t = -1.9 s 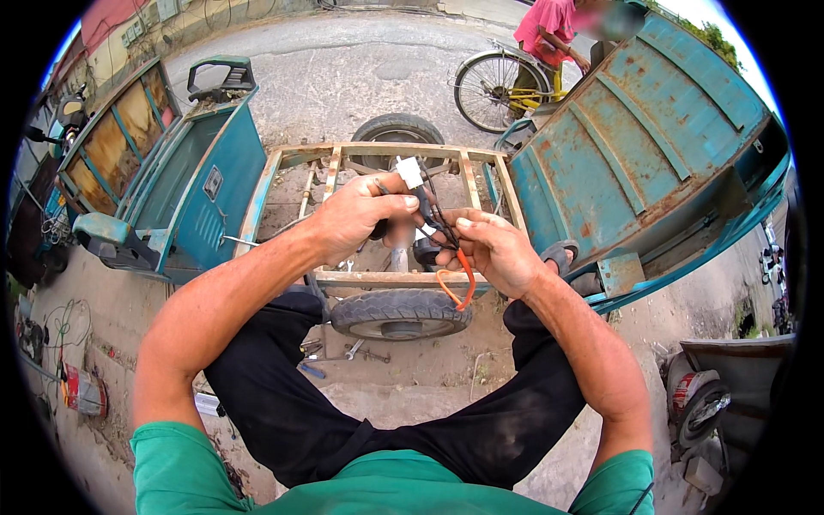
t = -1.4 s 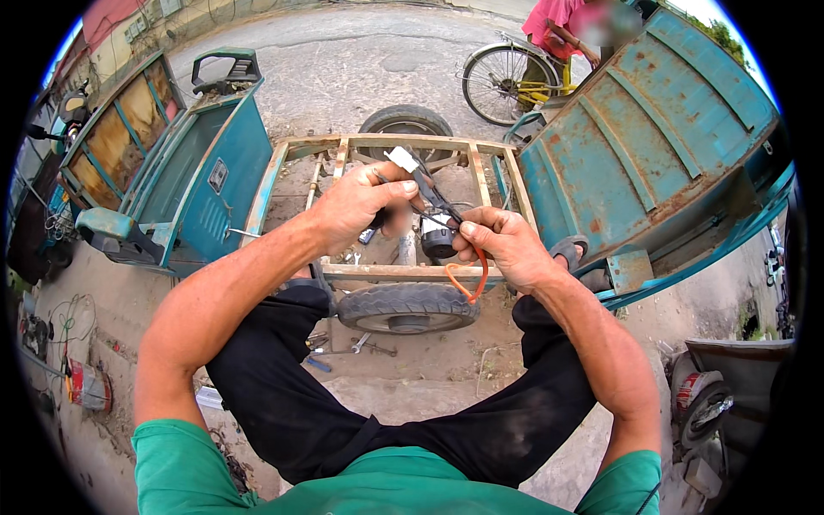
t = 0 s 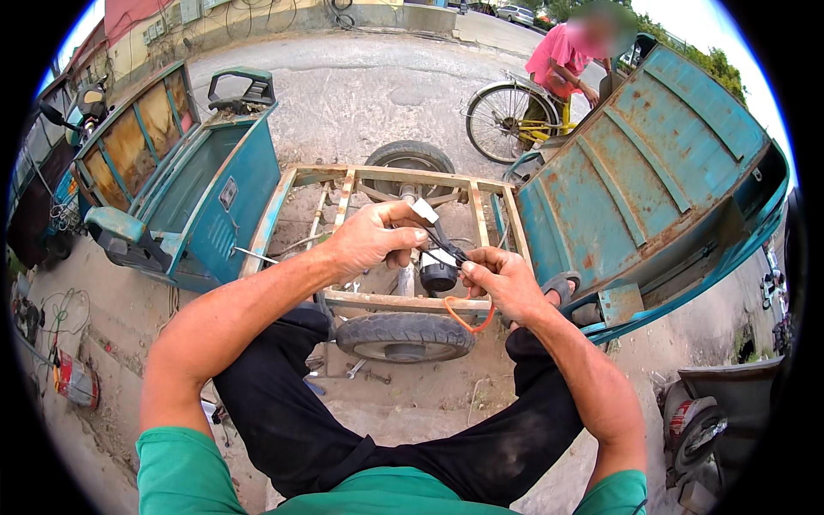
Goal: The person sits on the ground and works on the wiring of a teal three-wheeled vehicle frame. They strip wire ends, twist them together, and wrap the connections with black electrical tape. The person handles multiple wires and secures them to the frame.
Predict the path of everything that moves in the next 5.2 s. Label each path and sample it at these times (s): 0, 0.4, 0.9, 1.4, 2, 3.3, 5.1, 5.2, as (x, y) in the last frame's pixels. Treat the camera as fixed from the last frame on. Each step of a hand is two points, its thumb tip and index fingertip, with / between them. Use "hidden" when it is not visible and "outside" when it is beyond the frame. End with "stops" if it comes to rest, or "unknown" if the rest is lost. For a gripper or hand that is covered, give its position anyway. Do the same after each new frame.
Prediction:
orange cable with black wires and white connector: (469, 269) (462, 281) (464, 301) (467, 272) (490, 199) (425, 267) (431, 330) (433, 332)
left hand: (424, 234)/(428, 230) (435, 268)/(448, 249) (436, 298)/(461, 276) (417, 216)/(424, 209) (373, 163)/(383, 156) (372, 284)/(379, 266) (399, 310)/(398, 302) (398, 312)/(398, 304)
right hand: (465, 267)/(461, 263) (459, 276)/(456, 272) (460, 281)/(455, 274) (458, 282)/(456, 273) (513, 235)/(509, 241) (454, 281)/(458, 284) (432, 318)/(432, 335) (432, 320)/(433, 336)

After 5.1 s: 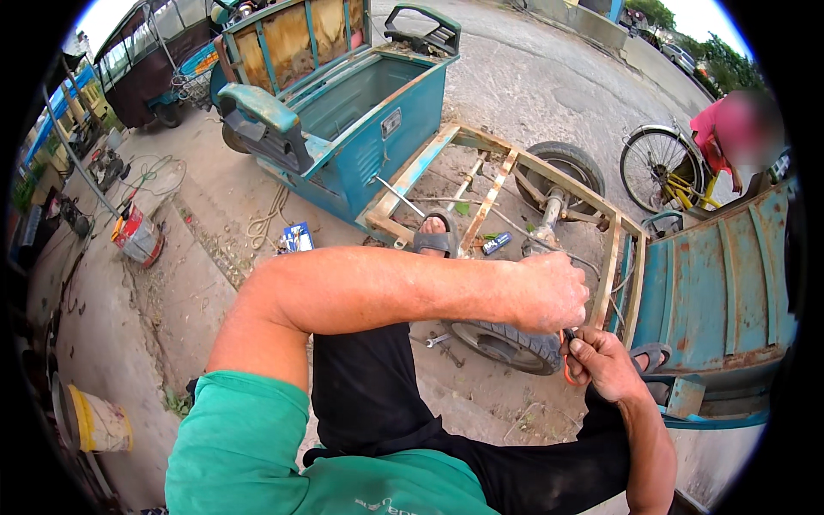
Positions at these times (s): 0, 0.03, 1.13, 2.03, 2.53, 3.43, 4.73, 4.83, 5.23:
orange cable with black wires and white connector: (568, 350) (568, 353) (559, 250) (484, 170) (439, 201) (452, 213) (449, 215) (449, 216) (464, 209)
left hand: (551, 318)/(553, 310) (549, 320)/(551, 311) (501, 209)/(507, 197) (422, 166)/(421, 152) (416, 162)/(423, 173) (400, 179)/(399, 181) (401, 194)/(402, 196) (402, 194)/(403, 197) (423, 179)/(425, 183)
right hand: (574, 339)/(565, 354) (573, 341)/(565, 356) (588, 298)/(579, 298) (502, 196)/(498, 204) (452, 214)/(454, 218) (511, 244)/(513, 248) (513, 241)/(516, 249) (513, 243)/(516, 250) (523, 257)/(524, 266)

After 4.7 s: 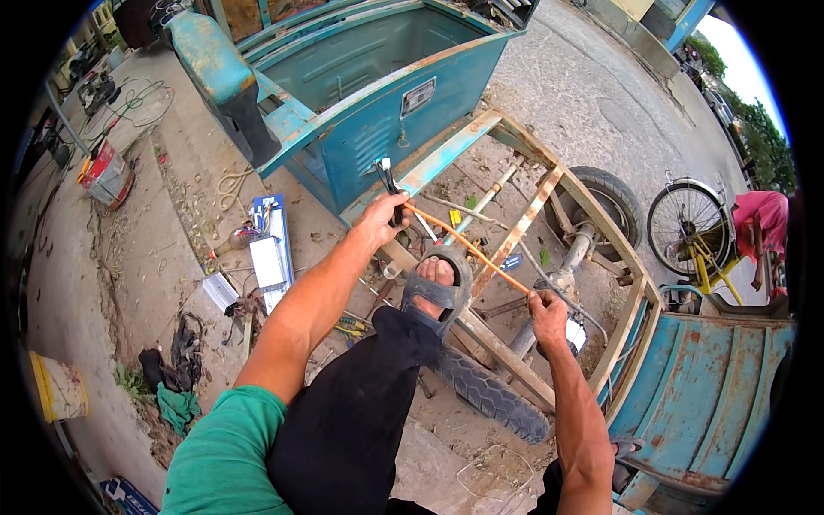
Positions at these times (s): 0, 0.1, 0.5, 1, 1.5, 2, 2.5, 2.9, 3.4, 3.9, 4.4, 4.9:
orange cable with black wires and white connector: (461, 238) (461, 238) (486, 243) (537, 335) (590, 456) (617, 481) (612, 483) (611, 467) (613, 475) (613, 470) (613, 452) (592, 451)
left hand: (405, 192)/(405, 196) (406, 192)/(406, 197) (441, 187)/(442, 193) (566, 267)/(564, 258) (649, 471)/(643, 456) (644, 478)/(641, 457) (643, 488)/(623, 471) (637, 473)/(621, 464) (638, 483)/(623, 470) (644, 468)/(619, 461) (679, 449)/(635, 441) (649, 445)/(609, 432)
right hand: (531, 293)/(531, 300) (531, 295)/(531, 301) (539, 322)/(536, 330) (546, 425)/(544, 411) (574, 462)/(577, 438) (616, 490)/(597, 477) (606, 490)/(588, 475) (606, 468)/(594, 454) (609, 480)/(602, 456) (605, 487)/(597, 459) (588, 463)/(589, 447) (562, 474)/(567, 458)

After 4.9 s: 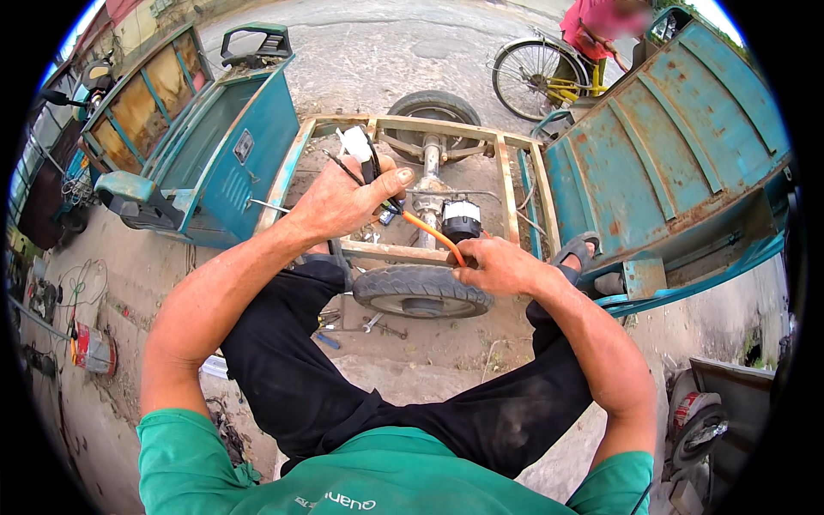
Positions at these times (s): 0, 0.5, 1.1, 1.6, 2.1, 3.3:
orange cable with black wires and white connector: (427, 229) (425, 232) (422, 237) (421, 238) (413, 238) (431, 243)
left hand: (407, 175)/(393, 199) (404, 180)/(391, 199) (396, 189)/(386, 202) (394, 187)/(387, 200) (387, 186)/(376, 205) (401, 189)/(383, 207)
right hand: (457, 275)/(459, 265) (456, 279)/(458, 266) (449, 284)/(453, 272) (452, 285)/(456, 273) (452, 288)/(452, 274) (688, 122)/(661, 78)

